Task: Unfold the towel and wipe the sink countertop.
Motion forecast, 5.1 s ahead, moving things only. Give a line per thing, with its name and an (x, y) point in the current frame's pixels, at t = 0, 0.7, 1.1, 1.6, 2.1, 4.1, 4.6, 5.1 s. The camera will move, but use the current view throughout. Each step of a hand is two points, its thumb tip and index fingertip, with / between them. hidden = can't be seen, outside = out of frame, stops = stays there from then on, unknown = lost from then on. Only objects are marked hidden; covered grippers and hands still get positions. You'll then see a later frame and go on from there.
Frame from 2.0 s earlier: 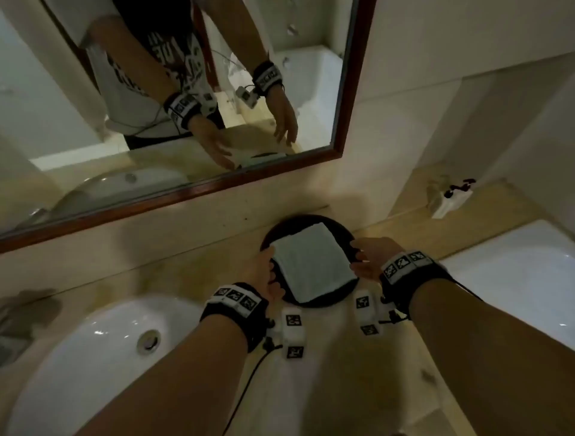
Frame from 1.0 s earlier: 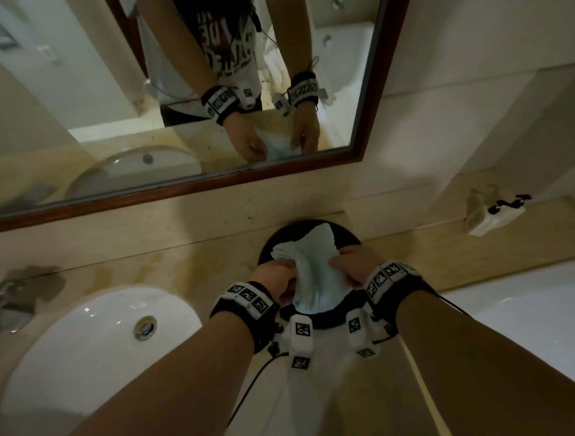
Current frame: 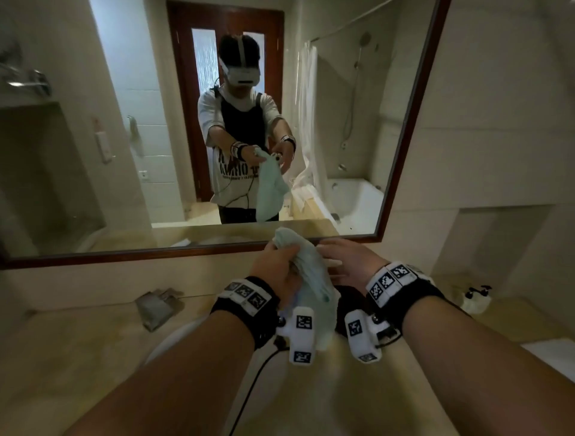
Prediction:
light green towel with purple band: (313, 280) (317, 284) (329, 287) (324, 282) (332, 276) (311, 251) (306, 253) (316, 276)
left hand: (298, 247)/(299, 240) (308, 226)/(304, 232) (313, 241)/(306, 233) (294, 246)/(298, 243) (278, 179)/(275, 177) (247, 133)/(270, 143) unknown
right hand: (311, 250)/(311, 247) (308, 239)/(308, 242) (348, 223)/(338, 230) (340, 221)/(353, 194) (339, 181)/(344, 180) (323, 270)/(322, 284) (345, 261)/(333, 265) (384, 231)/(373, 214)

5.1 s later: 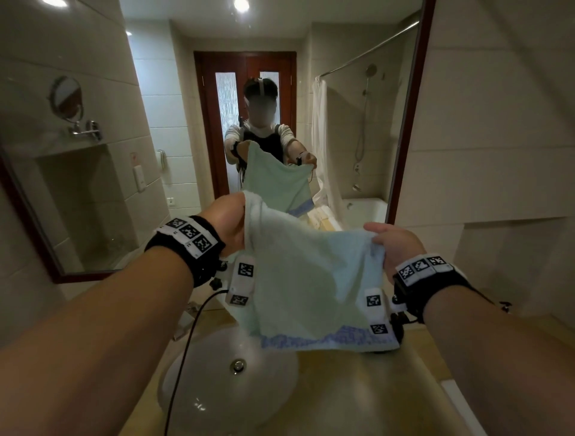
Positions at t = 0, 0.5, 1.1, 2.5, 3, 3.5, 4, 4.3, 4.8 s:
light green towel with purple band: (310, 279) (329, 295) (459, 414) outside outside (422, 410) (394, 407) (397, 404) (380, 407)
left hand: (256, 203)/(266, 211) (256, 268)/(269, 250) (356, 326)/(360, 330) outside/(406, 412) outside (363, 361)/(357, 372) (396, 390)/(398, 396) (393, 388)/(398, 396) (371, 398)/(377, 400)
right hand: (371, 242)/(361, 228) (419, 253)/(421, 237) outside/(554, 323) outside (574, 426)/outside (483, 349)/(479, 348) (419, 384)/(422, 368) (414, 404)/(416, 366) (383, 398)/(373, 364)

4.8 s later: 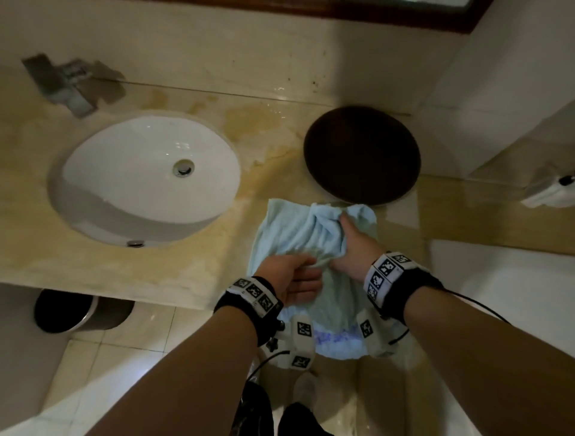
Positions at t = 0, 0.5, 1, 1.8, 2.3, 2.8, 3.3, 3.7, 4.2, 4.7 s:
light green towel with purple band: (319, 270) (294, 260) (254, 248) (253, 255) (299, 289) (297, 274) (243, 288) (147, 290) (109, 260) (98, 217)
left hand: (310, 259)/(316, 263) (287, 242)/(289, 251) (240, 211)/(244, 223) (242, 273)/(237, 229) (273, 291)/(258, 283) (261, 275)/(233, 255) (226, 296)/(227, 271) (127, 290)/(126, 264) (86, 241)/(85, 229) (75, 208)/(65, 202)
right hand: (330, 260)/(339, 215) (300, 240)/(313, 205) (246, 209)/(255, 166) (274, 223)/(278, 219) (342, 228)/(345, 233) (317, 216)/(318, 195) (244, 274)/(245, 252) (148, 273)/(158, 260) (105, 236)/(116, 223) (83, 184)/(110, 176)

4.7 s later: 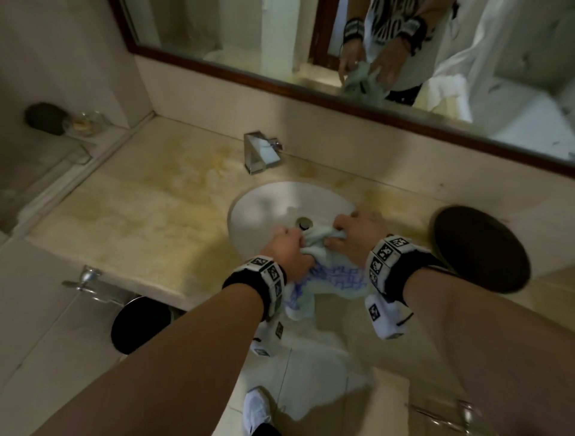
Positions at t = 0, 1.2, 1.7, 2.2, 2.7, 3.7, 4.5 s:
light green towel with purple band: (325, 265) (356, 305) (293, 305) (303, 294) (186, 317) (75, 240) (164, 265)
left hand: (308, 255)/(302, 249) (340, 348)/(349, 312) (265, 315)/(290, 297) (268, 293)/(283, 274) (112, 294)/(121, 285) (89, 233)/(66, 213) (184, 260)/(161, 235)
right hand: (325, 239)/(336, 236) (361, 307)/(374, 281) (305, 303)/(312, 288) (309, 287)/(327, 287) (186, 339)/(210, 294) (94, 273)/(81, 243) (189, 298)/(186, 275)

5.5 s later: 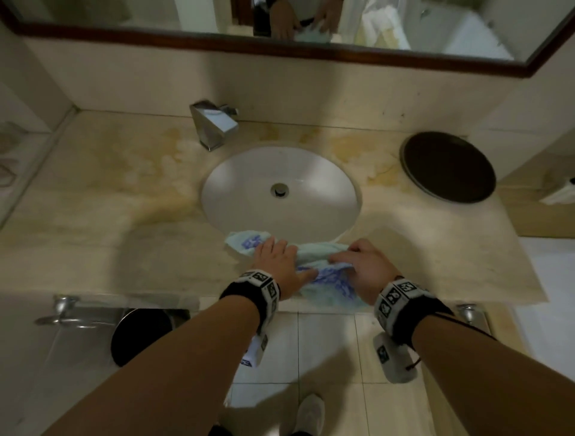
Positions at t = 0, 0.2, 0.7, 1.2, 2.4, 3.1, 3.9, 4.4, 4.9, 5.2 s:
light green towel with purple band: (314, 268) (327, 247) (159, 247) (26, 266) (261, 259) (456, 276) (363, 235) (376, 226) (481, 250) (475, 268)
left hand: (316, 269)/(296, 247) (317, 267)/(295, 251) (103, 221)/(105, 242) (31, 272)/(41, 264) (284, 267)/(261, 236) (429, 314)/(445, 281) (345, 269)/(354, 251) (361, 258)/(371, 235) (465, 273)/(472, 253) (444, 284)/(462, 268)
right hand: (346, 267)/(330, 260) (348, 225)/(332, 219) (188, 211)/(192, 214) (56, 257)/(68, 235) (298, 288)/(284, 266) (502, 288)/(493, 262) (387, 221)/(380, 209) (404, 230)/(399, 215) (522, 263)/(517, 253) (513, 285)/(513, 275)

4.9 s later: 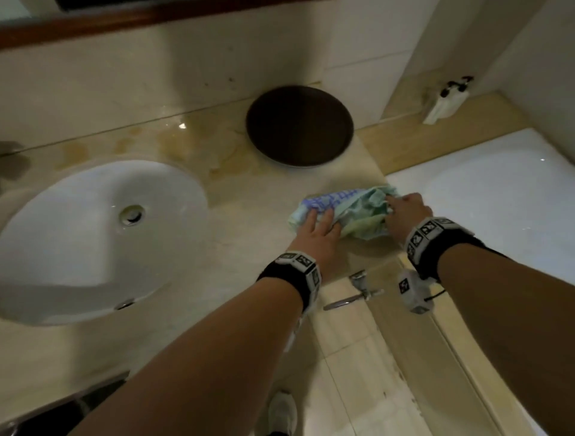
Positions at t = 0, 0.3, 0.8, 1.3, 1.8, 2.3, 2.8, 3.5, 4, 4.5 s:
light green towel with purple band: (349, 212) (345, 236) (184, 290) outside outside outside outside outside outside outside
left hand: (333, 248)/(338, 220) (312, 272)/(329, 243) (126, 353)/(163, 311) outside outside outside outside outside outside outside
right hand: (391, 211)/(388, 199) (386, 241)/(387, 226) (228, 277)/(231, 259) (22, 357)/(28, 348) outside outside outside outside outside outside

